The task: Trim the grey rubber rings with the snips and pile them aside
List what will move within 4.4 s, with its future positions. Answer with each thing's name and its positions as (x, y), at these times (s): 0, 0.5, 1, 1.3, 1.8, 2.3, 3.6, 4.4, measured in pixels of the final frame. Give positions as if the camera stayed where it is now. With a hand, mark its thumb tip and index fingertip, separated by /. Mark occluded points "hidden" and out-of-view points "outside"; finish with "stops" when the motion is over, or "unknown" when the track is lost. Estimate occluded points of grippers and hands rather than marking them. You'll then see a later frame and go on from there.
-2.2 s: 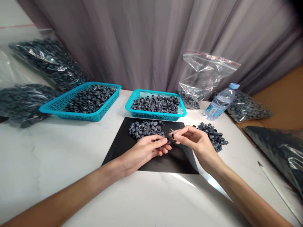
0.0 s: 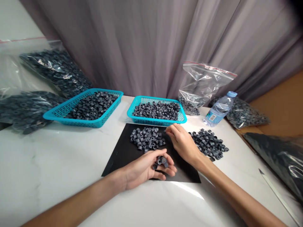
small pink-handled snips: (181, 145) (180, 144) (181, 144) (186, 149) (186, 149) (183, 147) (179, 144) (181, 147)
left hand: (168, 149)/(172, 165) (169, 145)/(171, 157) (171, 151)/(176, 157) (171, 151)/(175, 161) (169, 148)/(173, 159) (168, 147)/(171, 158) (168, 150)/(174, 155) (172, 153)/(177, 159)
right hand: (169, 134)/(166, 137) (174, 158)/(168, 161) (178, 155)/(169, 153) (180, 153)/(173, 151) (181, 152)/(173, 151) (178, 157)/(171, 154) (173, 161)/(167, 154) (175, 154)/(172, 155)

